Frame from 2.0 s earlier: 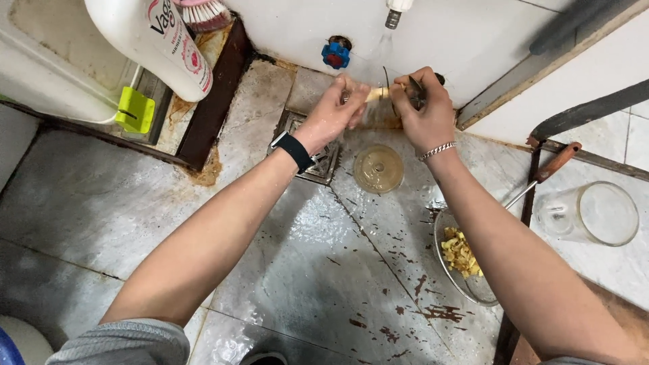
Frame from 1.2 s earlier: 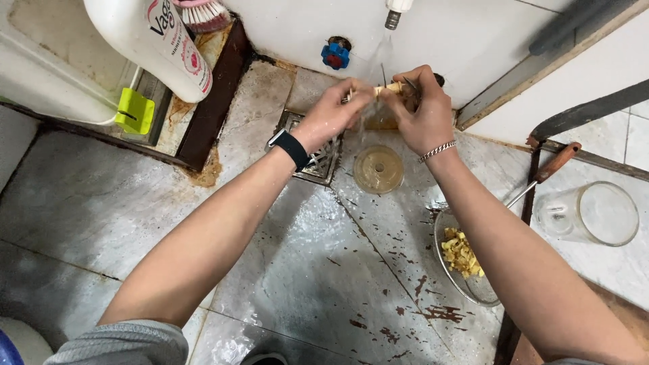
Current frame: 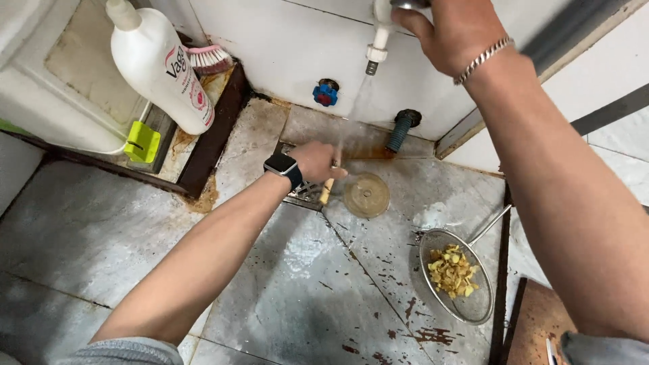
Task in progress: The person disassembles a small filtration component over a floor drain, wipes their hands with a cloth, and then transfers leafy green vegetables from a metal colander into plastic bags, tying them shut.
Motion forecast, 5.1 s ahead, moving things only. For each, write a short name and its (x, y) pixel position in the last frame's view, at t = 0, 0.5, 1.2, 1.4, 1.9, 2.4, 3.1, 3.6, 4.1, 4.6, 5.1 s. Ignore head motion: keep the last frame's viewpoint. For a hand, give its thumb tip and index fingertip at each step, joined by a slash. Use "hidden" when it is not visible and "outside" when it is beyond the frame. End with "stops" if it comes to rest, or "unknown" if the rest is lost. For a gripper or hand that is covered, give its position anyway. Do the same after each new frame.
chopper blade with cream shaft: (328, 189) (307, 203) (293, 192) (290, 191) (284, 185) (298, 175) (575, 233) (562, 236) (572, 223) (409, 127) (237, 210)
metal spoon: hidden hidden (379, 191) (392, 177) (442, 173) (411, 210) (460, 302) (480, 307) (479, 319) (488, 321) (431, 218)
round translucent beige lid: (366, 196) (366, 196) (361, 207) (368, 180) (393, 148) (384, 221) (450, 310) (466, 313) (462, 325) (448, 280) (382, 185)
clear glass chopper bowl: (566, 233) (566, 233) (566, 233) (566, 233) (566, 233) (566, 233) (566, 233) (565, 230) (569, 228) (407, 130) (235, 209)
left hand: (349, 175)/(328, 177) (326, 199)/(325, 194) (305, 180)/(302, 174) (301, 175)/(298, 173) (284, 166)/(285, 167) (311, 158)/(309, 156) (571, 227)/(575, 225) (566, 247)/(576, 236) (563, 236)/(553, 237) (362, 143)/(379, 148) (207, 218)/(206, 226)

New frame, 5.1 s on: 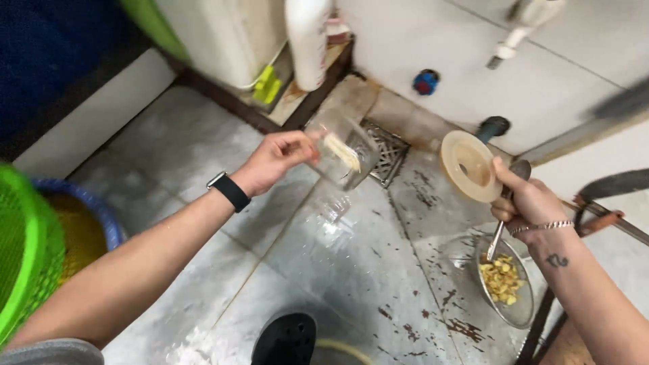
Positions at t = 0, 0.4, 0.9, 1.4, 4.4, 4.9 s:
chopper blade with cream shaft: (342, 152) (307, 202) (310, 216) hidden hidden hidden
metal spoon: (506, 208) (419, 194) (380, 198) (346, 188) hidden hidden
round translucent beige lid: (471, 166) (368, 178) (332, 195) (316, 208) hidden hidden
clear glass chopper bowl: (341, 150) (307, 201) (312, 212) (316, 216) hidden hidden
left hand: (317, 151)/(313, 158) (296, 224)/(291, 213) (303, 231)/(299, 222) (314, 244)/(317, 175) unknown
right hand: (494, 160)/(511, 184) (389, 164)/(403, 180) (346, 181)/(355, 194) (322, 194)/(334, 193) unknown

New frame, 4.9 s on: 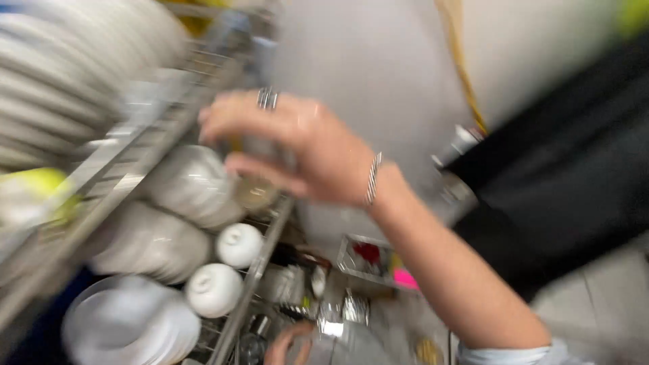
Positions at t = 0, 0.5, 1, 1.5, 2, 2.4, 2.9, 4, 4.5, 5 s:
right hand: (229, 169)/(211, 147) outside outside outside outside outside outside outside outside outside

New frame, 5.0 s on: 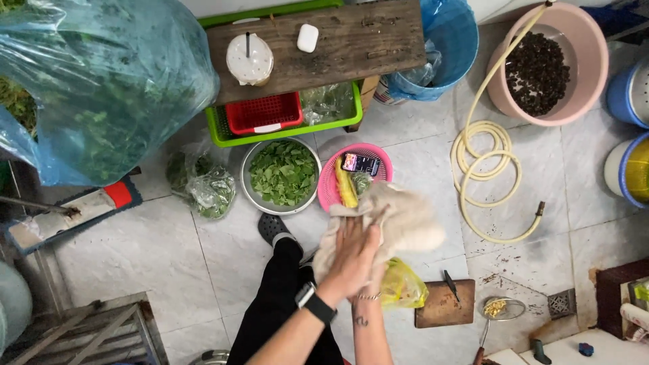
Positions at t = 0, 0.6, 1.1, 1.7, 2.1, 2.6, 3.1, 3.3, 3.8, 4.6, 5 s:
beige cloth: (383, 228) (377, 255) (420, 255) (391, 244) (424, 265) (415, 212) (401, 40) (382, 56) (382, 56) hidden hidden
clear plastic bag: (328, 103) (328, 103) (328, 103) (328, 103) (328, 103) (328, 103) (328, 103) (328, 103) (328, 103) (325, 193) (303, 256)
left hand: (384, 228)/(382, 212) (383, 221)/(393, 209) (417, 265)/(422, 241) (374, 243)/(381, 254) (432, 268)/(428, 245) (408, 227)/(414, 206) (268, 253)/(275, 249) (239, 236)/(246, 235) (268, 187)/(273, 189) (272, 176)/(278, 180) (294, 244)/(299, 239)
right hand: (379, 231)/(371, 212) (384, 287)/(374, 285) (406, 259)/(401, 257) (405, 242)/(420, 222) (408, 257)/(414, 236) (420, 224)/(418, 211) (407, 48)/(432, 20) (373, 117)/(379, 110) (315, 121)/(324, 107) (315, 247)/(319, 242) (288, 277)/(288, 279)

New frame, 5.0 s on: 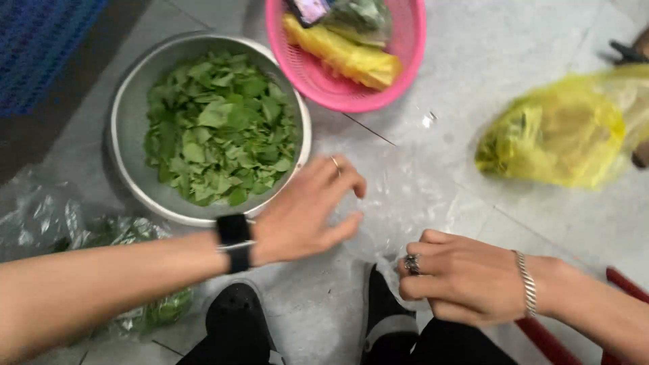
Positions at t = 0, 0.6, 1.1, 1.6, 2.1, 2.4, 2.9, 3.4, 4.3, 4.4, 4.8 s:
clear plastic bag: (401, 218) (403, 222) (380, 220) (371, 230) (370, 246) (328, 260) (284, 252) (290, 255) (304, 255) (301, 252) (287, 246)
left hand: (356, 214)/(354, 193) (349, 195)/(351, 188) (312, 205)/(331, 175) (348, 255)/(383, 224) (331, 279)/(319, 258) (282, 327)/(263, 297) (194, 283)/(235, 262) (248, 278)/(221, 277) (249, 298)/(243, 264) (250, 295)/(244, 266) (233, 303)/(232, 243)
right hand: (423, 300)/(425, 302) (454, 254)/(428, 225) (432, 271)/(430, 212) (406, 280)/(415, 222) (406, 275)/(418, 232) (378, 281)/(382, 235) (337, 260)/(352, 242) (331, 271)/(325, 257) (272, 218)/(256, 199) (251, 189)/(206, 141) (246, 190)/(170, 134)

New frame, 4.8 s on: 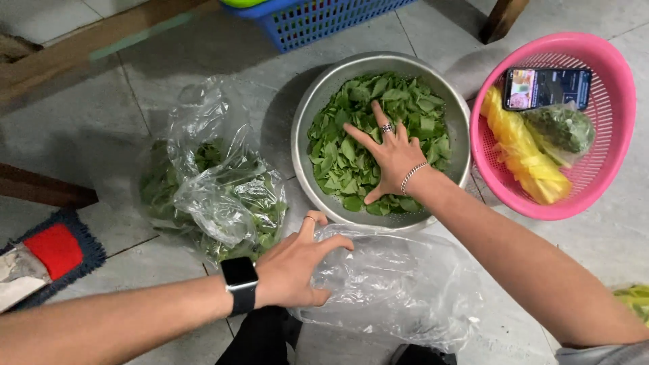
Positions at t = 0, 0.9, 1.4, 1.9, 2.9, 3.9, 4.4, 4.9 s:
clear plastic bag: (390, 284) (391, 283) (388, 297) (389, 295) (384, 292) (384, 276) stops
handful of green leaves: (385, 147) (395, 147) (425, 194) (383, 275) (373, 273) (383, 271) stops
left hand: (324, 302)/(349, 250) (324, 290)/(344, 233) (327, 298)/(342, 233) (312, 291)/(344, 231) (308, 296)/(349, 242) (320, 170)/(288, 163) (318, 170)/(297, 139) (315, 173)/(295, 142)
right hand: (368, 206)/(345, 125) (391, 161)/(388, 125) (440, 214)/(432, 164) (382, 287)/(363, 240) (396, 300)/(359, 282) (374, 167)/(391, 105) (355, 122)/(374, 68) (351, 158)/(359, 125)

